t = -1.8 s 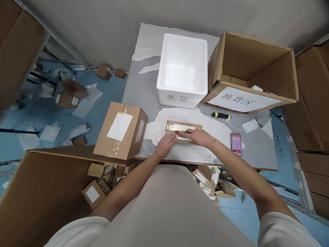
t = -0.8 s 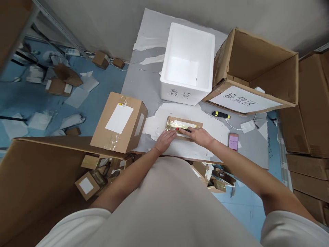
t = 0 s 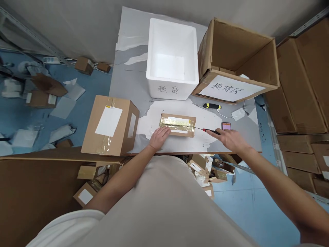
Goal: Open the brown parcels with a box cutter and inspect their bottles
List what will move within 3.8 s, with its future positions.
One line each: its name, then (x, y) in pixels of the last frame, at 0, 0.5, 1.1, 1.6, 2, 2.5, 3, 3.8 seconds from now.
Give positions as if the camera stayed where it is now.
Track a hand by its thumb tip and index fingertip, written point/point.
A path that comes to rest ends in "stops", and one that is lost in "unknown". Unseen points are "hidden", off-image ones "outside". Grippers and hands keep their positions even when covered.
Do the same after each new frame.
small brown cardboard parcel: (177, 126) (180, 125) (179, 126) (180, 119) (175, 120) (174, 121) (179, 124) (178, 124)
red and black box cutter: (211, 131) (203, 135) (202, 140) (214, 140) (189, 131) (189, 138) (199, 136) (199, 146)
left hand: (165, 135)/(171, 131) (175, 136)/(173, 116) (174, 137)/(172, 117) (178, 132)/(169, 114) (173, 138)/(165, 125) (171, 111)/(167, 105) (172, 129)/(170, 114) (174, 135)/(171, 113)
right hand: (224, 137)/(208, 130) (202, 140)/(204, 132) (204, 145)/(202, 136) (211, 144)/(213, 135) (189, 134)/(189, 128) (190, 140)/(189, 137) (199, 136)/(200, 131) (199, 150)/(196, 140)

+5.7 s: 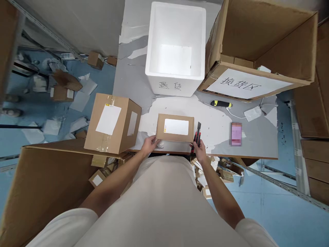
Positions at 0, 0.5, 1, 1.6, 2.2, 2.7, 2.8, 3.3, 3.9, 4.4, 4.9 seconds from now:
small brown cardboard parcel: (175, 128) (178, 125) (177, 125) (178, 125) (177, 125) (178, 126) (178, 127) (179, 123) (179, 125) (178, 125) (180, 121)
red and black box cutter: (197, 139) (189, 133) (179, 125) (173, 126) (176, 126) (206, 130) (210, 134) (209, 139) (205, 137) (204, 147) (197, 135)
left hand: (160, 141)/(160, 138) (162, 125)/(160, 128) (169, 137)/(174, 133) (170, 137)/(174, 134) (170, 136)/(173, 134) (170, 136)/(174, 134) (170, 136)/(174, 134) (179, 139)/(177, 119) (181, 137)/(177, 117) (180, 137)/(176, 117) (181, 135)/(171, 117)

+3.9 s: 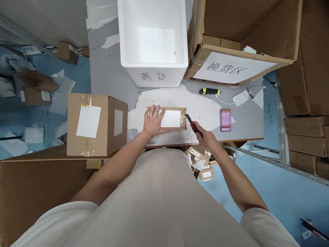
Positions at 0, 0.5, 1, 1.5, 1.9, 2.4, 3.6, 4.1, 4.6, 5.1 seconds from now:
red and black box cutter: (194, 128) (193, 138) (186, 128) (182, 130) (182, 136) (189, 118) (203, 127) (194, 125) (189, 137) (189, 137)
left hand: (171, 130)/(165, 110) (170, 131)/(164, 111) (170, 128)/(158, 111) (158, 132)/(153, 116) (158, 114)/(153, 104) (162, 125)/(157, 108) (166, 128)/(158, 105) (163, 133)/(163, 122) (161, 131)/(162, 125) (161, 130)/(162, 125)
right hand: (198, 133)/(196, 123) (197, 144)/(195, 132) (187, 129)/(187, 124) (183, 131)/(183, 128) (185, 134)/(184, 133) (190, 122)/(191, 115) (204, 134)/(204, 123) (194, 129)/(198, 121) (169, 119)/(167, 110) (173, 113)/(172, 112)

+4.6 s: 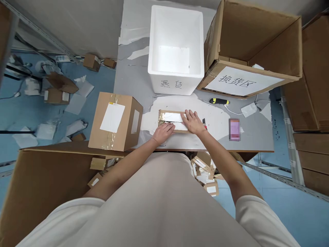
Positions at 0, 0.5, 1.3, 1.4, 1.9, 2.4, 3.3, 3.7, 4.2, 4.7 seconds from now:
left hand: (174, 133)/(175, 128) (174, 133)/(175, 128) (175, 133)/(175, 128) (174, 133)/(175, 128) (174, 134)/(175, 129) (174, 134)/(175, 130) (162, 130)/(167, 115) (175, 130)/(170, 130) (171, 136)/(164, 117) (170, 135)/(161, 112)
right hand: (183, 123)/(181, 114) (187, 117)/(185, 116) (173, 116)/(171, 114) (173, 115)/(171, 114) (190, 121)/(190, 111) (188, 111)/(195, 112) (188, 142)/(180, 135) (188, 127)/(185, 128) (200, 126)/(195, 121) (174, 126)/(171, 123)

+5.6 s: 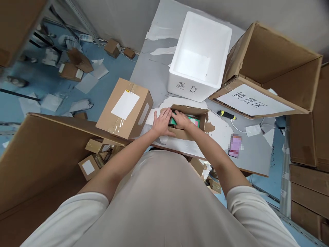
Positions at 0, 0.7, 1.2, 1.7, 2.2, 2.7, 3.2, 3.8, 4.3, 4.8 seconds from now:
small brown cardboard parcel: (187, 121) (188, 107) (189, 101) stops
green and white product box: (185, 121) (214, 121) (185, 137) (184, 137) (181, 137) (183, 136) (185, 139) stops
left hand: (175, 134)/(171, 111) (178, 118)/(175, 97) (177, 135)/(180, 120) (183, 147)/(186, 131) (182, 147)/(185, 134) (180, 145)/(182, 131) (181, 148)/(185, 128) (181, 149)/(188, 130) (183, 145)/(187, 131) (182, 145)/(187, 131)
right hand: (173, 126)/(170, 114) (216, 132)/(228, 122) (185, 145)/(191, 140) (183, 148)/(183, 139) (187, 148)/(180, 136) (191, 149)/(192, 142) (194, 133)/(191, 127) (189, 152)/(183, 146) (185, 140)/(186, 132) (183, 141)/(184, 134)

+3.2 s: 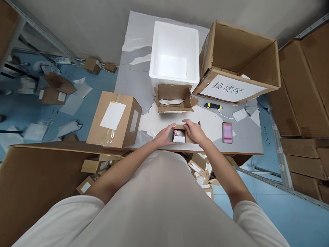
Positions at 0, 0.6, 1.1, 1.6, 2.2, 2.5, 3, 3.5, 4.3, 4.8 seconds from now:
green and white product box: (178, 135) (179, 134) (177, 134) (178, 135) (178, 134) (180, 133) (197, 133) stops
pink bottle with silver cap: (178, 132) (178, 132) (176, 133) (177, 134) (182, 132) (195, 115) (196, 112) (195, 111) (199, 115) (198, 115)
left hand: (176, 145)/(176, 125) (176, 146)/(179, 126) (177, 141)/(178, 127) (176, 142)/(178, 127) (181, 142)/(177, 126) (184, 147)/(166, 116) (184, 138)/(188, 128) (174, 125)/(188, 125) (183, 133)/(186, 127) (174, 133)/(185, 132)
right hand: (184, 127)/(181, 123) (184, 146)/(178, 142) (177, 136)/(177, 128) (176, 137)/(176, 130) (190, 127)/(187, 119) (209, 98)/(197, 93) (218, 79)/(198, 78) (216, 88)/(204, 80) (212, 93)/(209, 87) (227, 93)/(213, 87)

